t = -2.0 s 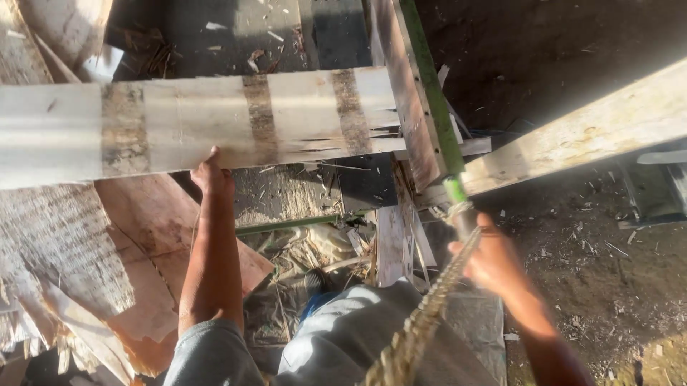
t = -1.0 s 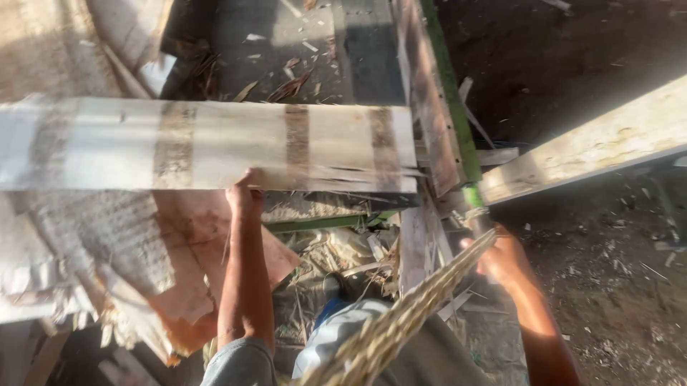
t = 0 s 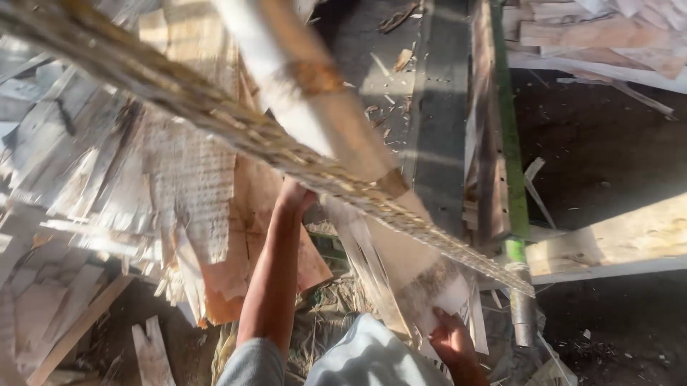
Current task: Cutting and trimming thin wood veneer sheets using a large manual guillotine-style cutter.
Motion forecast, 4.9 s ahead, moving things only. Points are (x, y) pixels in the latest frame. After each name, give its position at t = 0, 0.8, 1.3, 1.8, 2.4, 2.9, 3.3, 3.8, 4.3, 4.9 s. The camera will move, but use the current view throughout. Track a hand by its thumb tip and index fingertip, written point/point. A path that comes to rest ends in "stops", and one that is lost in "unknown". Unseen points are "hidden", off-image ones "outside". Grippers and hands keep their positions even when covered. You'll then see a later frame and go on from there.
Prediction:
pale veneer sheet with brown bands: (349, 150) (417, 127) (419, 117) (428, 119) (432, 115) (393, 134) (342, 161) (310, 160) (288, 169) (319, 165)
green cutter blade arm with metal handle: (507, 150) (487, 138) (483, 132) (491, 128) (477, 151) (487, 139) (483, 135) (483, 131) (483, 139) (486, 150)
left hand: (313, 165)/(318, 166) (386, 238)/(385, 227) (390, 207)/(387, 197) (398, 207)/(394, 198) (405, 200)/(400, 189) (316, 231)/(321, 220) (320, 234)/(331, 238) (279, 211)/(283, 211) (265, 191)/(268, 193) (299, 181)/(298, 183)
right hand: (441, 310)/(435, 307) (511, 289)/(491, 283) (484, 275)/(491, 258) (478, 268)/(493, 258) (450, 286)/(463, 283) (469, 286)/(480, 282) (467, 279)/(479, 272) (470, 276)/(479, 269) (480, 285)/(487, 270) (474, 283)/(484, 278)

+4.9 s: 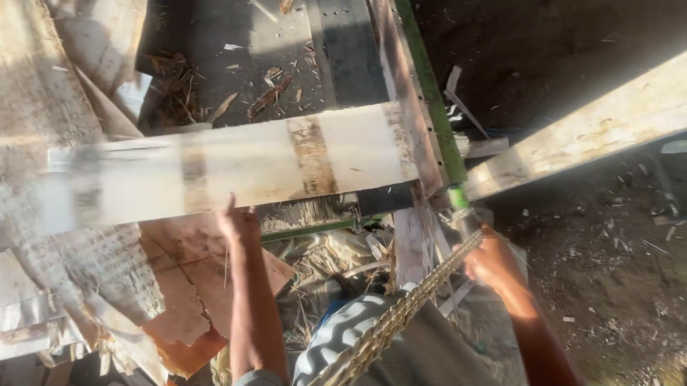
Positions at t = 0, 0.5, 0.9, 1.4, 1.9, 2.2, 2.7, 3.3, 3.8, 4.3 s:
pale veneer sheet with brown bands: (245, 166) (214, 141) (209, 134) (208, 128) (207, 159) (227, 173) (266, 231) outside hidden hidden
green cutter blade arm with metal handle: (432, 102) (418, 93) (408, 93) (422, 54) (408, 82) (436, 101) (588, 36) stops
left hand: (228, 194)/(228, 196) (237, 165)/(222, 162) (227, 154)/(216, 151) (223, 152)/(212, 151) (228, 175)/(223, 173) (237, 197)/(235, 194) (256, 260)/(252, 255) outside (152, 361)/(158, 352) (311, 347)/(313, 332)
right hand: (454, 247)/(461, 237) (463, 248)/(474, 227) (452, 250)/(463, 232) (486, 231)/(494, 211) (444, 250)/(448, 249) (472, 231)/(467, 226) (429, 265)/(419, 260) (202, 293)/(197, 280) (155, 364)/(152, 353) (343, 326)/(342, 312)

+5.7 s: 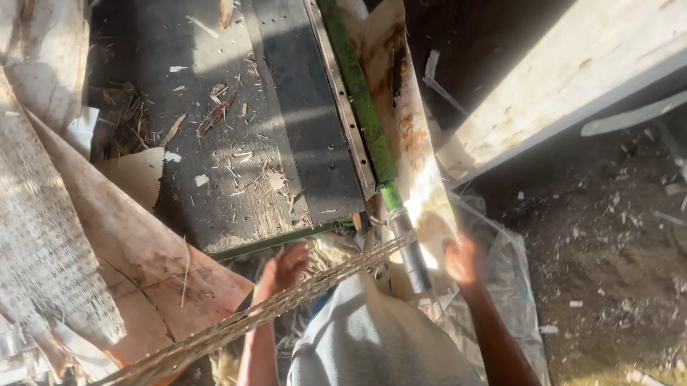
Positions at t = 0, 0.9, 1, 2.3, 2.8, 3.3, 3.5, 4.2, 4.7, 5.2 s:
green cutter blade arm with metal handle: (357, 107) (357, 107) (357, 107) (339, 56) (344, 58) (329, 63) (329, 61) (302, 71) (313, 83) (316, 80)
ragged veneer sheet with a hole: (413, 161) (414, 132) (430, 104) (278, 119) (279, 131) (290, 138) (301, 140) (293, 142) (297, 132) (306, 129)
left hand: (294, 254)/(303, 241) (441, 139)/(431, 125) (441, 124)/(431, 111) (279, 211)/(270, 190) (261, 251)/(265, 215) (278, 260)/(286, 232) (285, 274)/(291, 247) (291, 257)/(297, 231) (307, 250)/(301, 224) (315, 239)/(309, 219)
right hand: (447, 240)/(452, 238) (466, 254)/(465, 241) (461, 263)/(462, 249) (435, 232)/(420, 216) (414, 242)/(411, 222) (413, 247)/(409, 223) (418, 245)/(414, 218) (404, 245)/(401, 220) (391, 250)/(394, 236) (399, 244)/(402, 223)

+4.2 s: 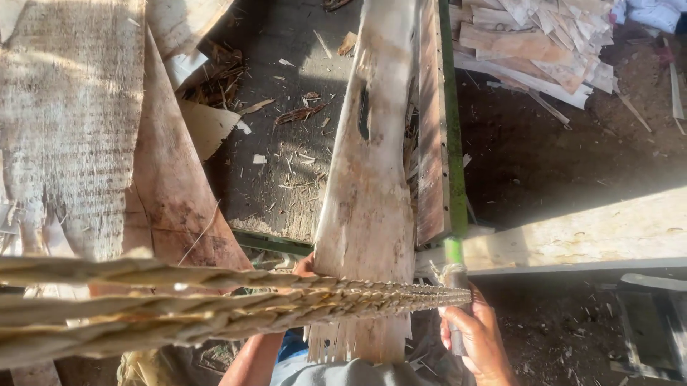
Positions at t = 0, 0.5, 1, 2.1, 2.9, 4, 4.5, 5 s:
green cutter blade arm with metal handle: (449, 129) (429, 135) (443, 139) (448, 135) (434, 160) (439, 141) (439, 139) (452, 142)
ragged veneer sheet with a hole: (370, 172) (370, 163) (374, 163) (383, 136) (389, 139) (347, 158) (340, 162) (356, 164)
left hand: (326, 273)/(334, 251) (332, 271)/(334, 245) (339, 264)/(340, 243) (352, 219)/(350, 199) (353, 213)/(355, 194) (293, 255)/(299, 240) (280, 256)/(283, 237) (306, 275)/(309, 250)
right hand: (445, 309)/(446, 284) (415, 306)/(420, 294) (434, 305)/(441, 286) (433, 300)/(445, 295) (404, 311)/(413, 300) (429, 305)/(434, 298) (418, 305)/(421, 303) (433, 308)/(435, 303)

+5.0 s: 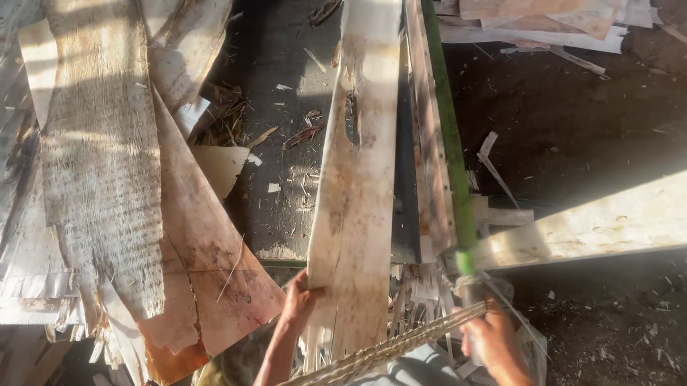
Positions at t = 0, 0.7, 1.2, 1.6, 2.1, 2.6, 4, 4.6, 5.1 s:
ragged veneer sheet with a hole: (357, 177) (364, 187) (365, 227) (375, 230) (368, 231) (371, 220) (364, 172) (380, 166) (379, 163)
left hand: (324, 293)/(324, 269) (325, 315)/(326, 306) (344, 367)/(342, 351) (344, 373)/(341, 355) outside/(335, 374) (342, 325)/(342, 307) (345, 302)/(347, 295) (356, 301)/(357, 283) (366, 287)/(364, 267)
right hand: (455, 312)/(457, 306) (458, 299)/(459, 290) (457, 294)/(465, 291) (431, 299)/(435, 300) (460, 307)/(466, 308) (446, 348)/(441, 327) (417, 323)/(414, 308) (474, 307)/(473, 284) (443, 302)/(450, 291)

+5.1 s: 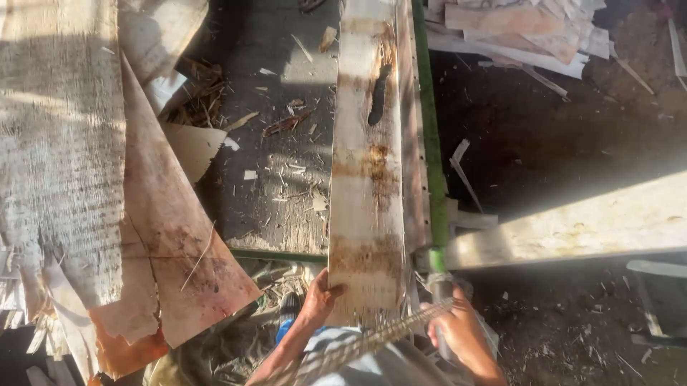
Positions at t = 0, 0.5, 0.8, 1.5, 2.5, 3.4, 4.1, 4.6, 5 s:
green cutter blade arm with metal handle: (428, 134) (427, 131) (438, 137) (418, 132) (394, 206) (394, 206) (394, 206) (377, 128) (380, 124)
ragged veneer sheet with a hole: (367, 161) (370, 122) (370, 121) (351, 127) (333, 166) (325, 169) (274, 136) (218, 161) (232, 164)
left hand: (349, 286)/(347, 266) (352, 223)/(348, 211) (356, 224)/(350, 211) (323, 243)/(322, 227) (289, 269)/(293, 264) (287, 251)/(292, 248) (275, 215)/(272, 207) (319, 175)/(319, 173) (296, 183)/(297, 184)
right hand: (425, 305)/(433, 293) (426, 297)/(435, 281) (442, 296)/(451, 283) (417, 296)/(425, 285) (351, 284)/(353, 286) (426, 341)/(434, 338) (348, 281)/(356, 264) (470, 291)/(458, 272) (419, 308)/(432, 286)

